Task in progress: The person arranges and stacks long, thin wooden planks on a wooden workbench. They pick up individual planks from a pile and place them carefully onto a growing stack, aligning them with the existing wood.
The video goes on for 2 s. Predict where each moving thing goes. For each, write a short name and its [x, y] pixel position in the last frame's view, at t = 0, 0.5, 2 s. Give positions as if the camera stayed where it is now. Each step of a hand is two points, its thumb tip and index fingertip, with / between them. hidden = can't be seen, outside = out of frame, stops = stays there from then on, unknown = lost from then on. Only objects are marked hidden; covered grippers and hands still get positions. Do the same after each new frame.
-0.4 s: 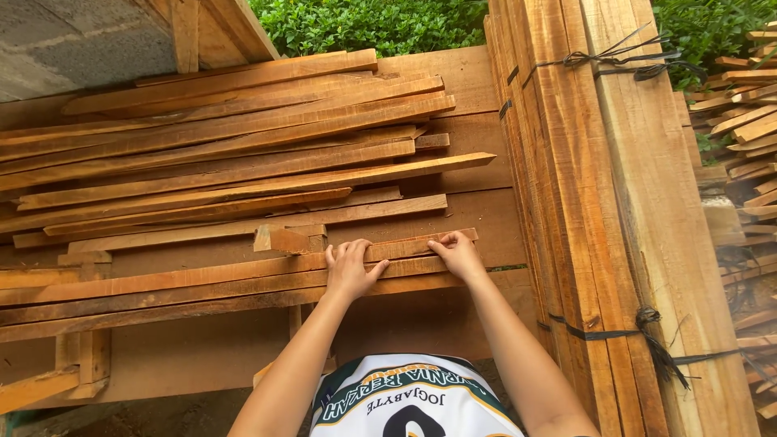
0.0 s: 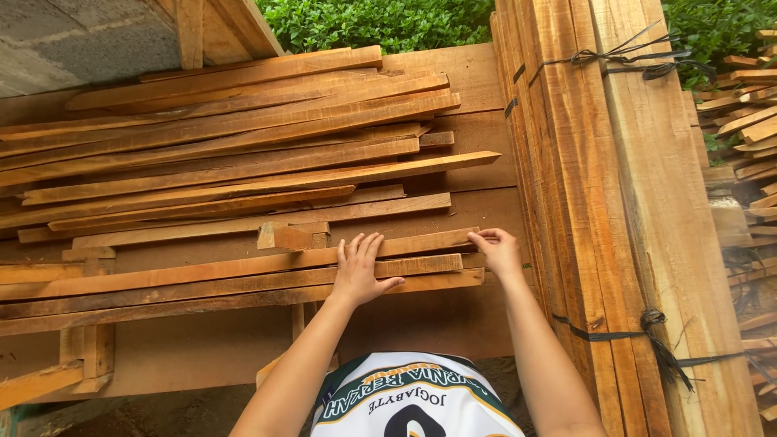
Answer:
left hand: [401, 281]/[382, 238] [400, 275]/[395, 256] [405, 292]/[406, 275]
right hand: [469, 236]/[479, 234] [478, 228]/[484, 227] [486, 236]/[466, 239]

